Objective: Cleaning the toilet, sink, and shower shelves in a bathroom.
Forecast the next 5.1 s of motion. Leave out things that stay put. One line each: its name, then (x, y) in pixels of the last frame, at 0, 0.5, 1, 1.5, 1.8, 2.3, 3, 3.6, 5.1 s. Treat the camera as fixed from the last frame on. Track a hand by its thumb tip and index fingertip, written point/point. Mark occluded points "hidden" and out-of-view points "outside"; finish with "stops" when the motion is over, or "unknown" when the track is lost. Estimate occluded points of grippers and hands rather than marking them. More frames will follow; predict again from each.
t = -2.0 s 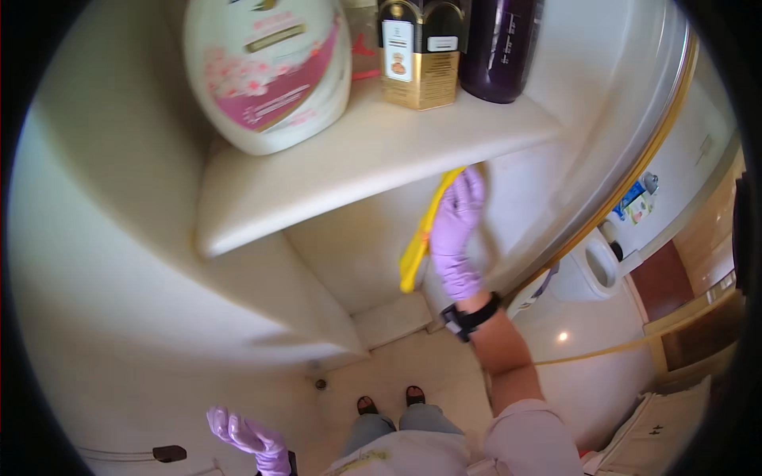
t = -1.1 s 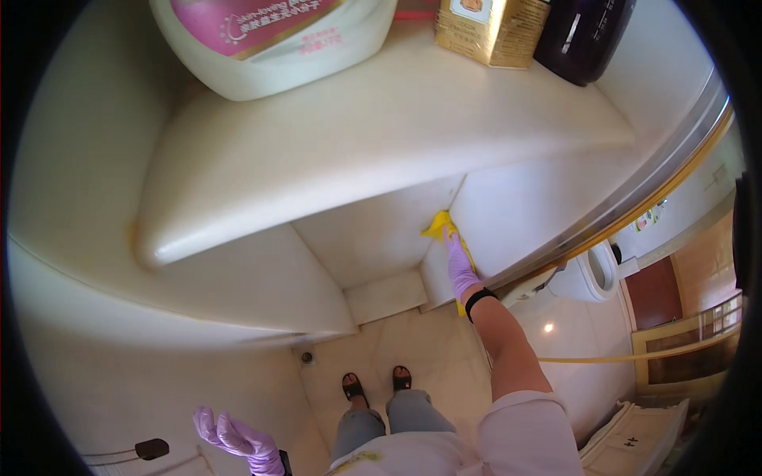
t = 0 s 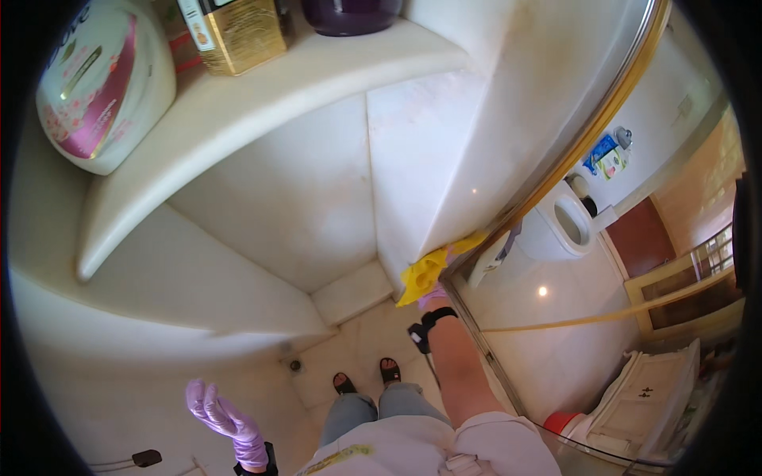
yellow cleaning cloth: (429, 271) (510, 160) (420, 284) (371, 286) (344, 299) (370, 282) (355, 295) (290, 286) (331, 301)
left hand: (218, 399)/(212, 384) (212, 394)/(212, 382) (211, 400)/(212, 391) (220, 399)/(218, 391) (247, 385)/(236, 377) (277, 368)/(268, 367) (274, 353)/(267, 354) (279, 347)/(277, 346) (276, 349)/(271, 349)
right hand: (404, 260)/(414, 255) (525, 158)/(502, 146) (432, 268)/(426, 262) (375, 298)/(376, 294) (329, 309)/(334, 296) (371, 273)/(377, 262) (354, 299)/(361, 288) (284, 288)/(279, 270) (334, 305)/(331, 294)

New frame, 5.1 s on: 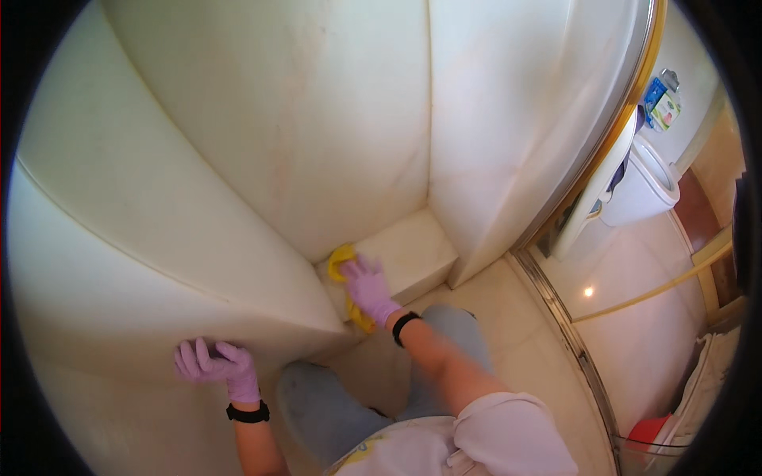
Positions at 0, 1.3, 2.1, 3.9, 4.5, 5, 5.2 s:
yellow cleaning cloth: (346, 276) (532, 210) (565, 182) hidden hidden hidden hidden
left hand: (212, 344)/(198, 340) (205, 346)/(183, 342) (194, 345)/(166, 339) unknown
right hand: (350, 283)/(346, 266) (519, 211)/(526, 201) (545, 198)/(544, 188) unknown

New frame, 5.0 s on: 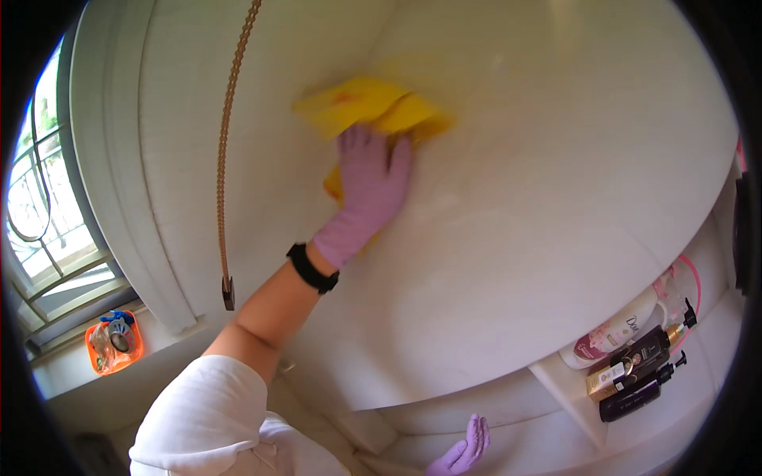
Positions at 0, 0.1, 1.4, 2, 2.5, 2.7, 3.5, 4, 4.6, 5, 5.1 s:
yellow cleaning cloth: (371, 113) (317, 200) (422, 426) outside hidden hidden hidden hidden hidden hidden hidden
left hand: (404, 151)/(390, 131) (357, 213)/(352, 205) (439, 380)/(451, 403) outside unknown
right hand: (466, 439)/(474, 420) (459, 439)/(465, 421) outside outside unknown

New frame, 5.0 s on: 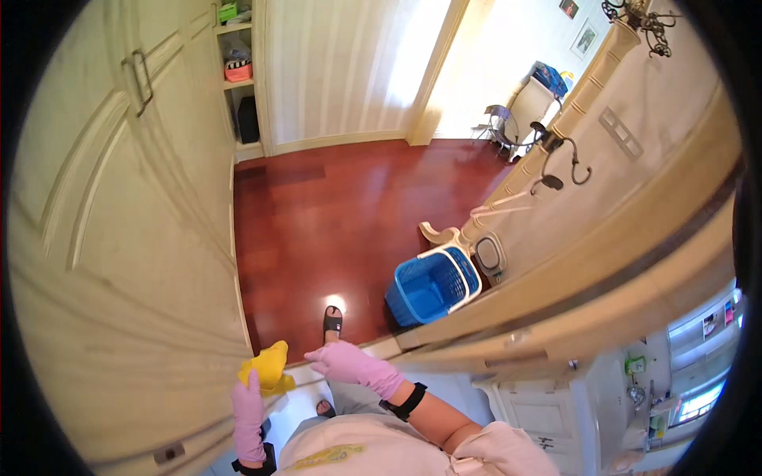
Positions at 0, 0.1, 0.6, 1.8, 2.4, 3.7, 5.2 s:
yellow cleaning cloth: (268, 369) (266, 346) (302, 179) (445, 88) (485, 93) (571, 136) (621, 170)
left hand: (251, 372)/(254, 377) (249, 339)/(252, 346) (284, 179)/(282, 188) (440, 81)/(438, 88) (480, 87)/(479, 93) (565, 133)/(566, 136) (618, 167)/(618, 166)
right hand: (313, 365)/(309, 355) (304, 336)/(300, 329) (335, 192)/(332, 192) (453, 105)/(452, 109) (492, 95)/(493, 98) (577, 135)/(577, 137) (624, 174)/(623, 175)

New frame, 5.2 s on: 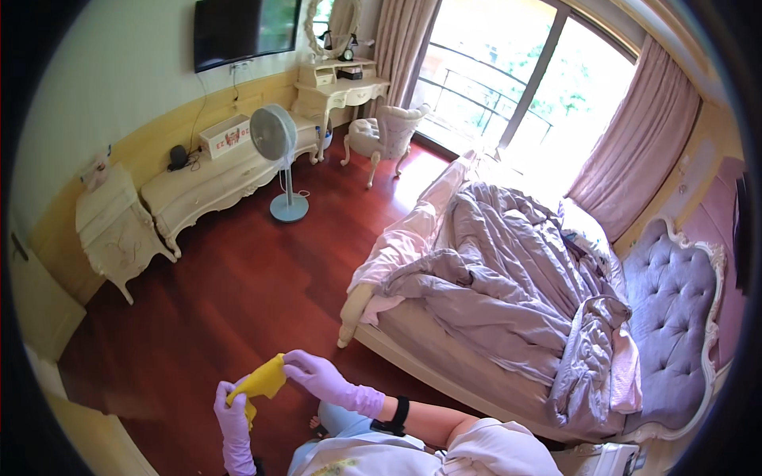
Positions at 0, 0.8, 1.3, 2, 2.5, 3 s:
yellow cleaning cloth: (260, 383) (327, 177) (395, 129) (451, 118) (459, 112) (452, 113)
left hand: (243, 397)/(238, 396) (297, 174)/(299, 171) (355, 119)/(357, 119) (411, 110)/(410, 105) (408, 114)/(406, 110) (405, 110)/(402, 107)
right hand: (287, 372)/(285, 363) (344, 171)/(335, 160) (395, 124)/(397, 126) (453, 115)/(454, 115) (454, 111)/(458, 111) (451, 113)/(451, 108)

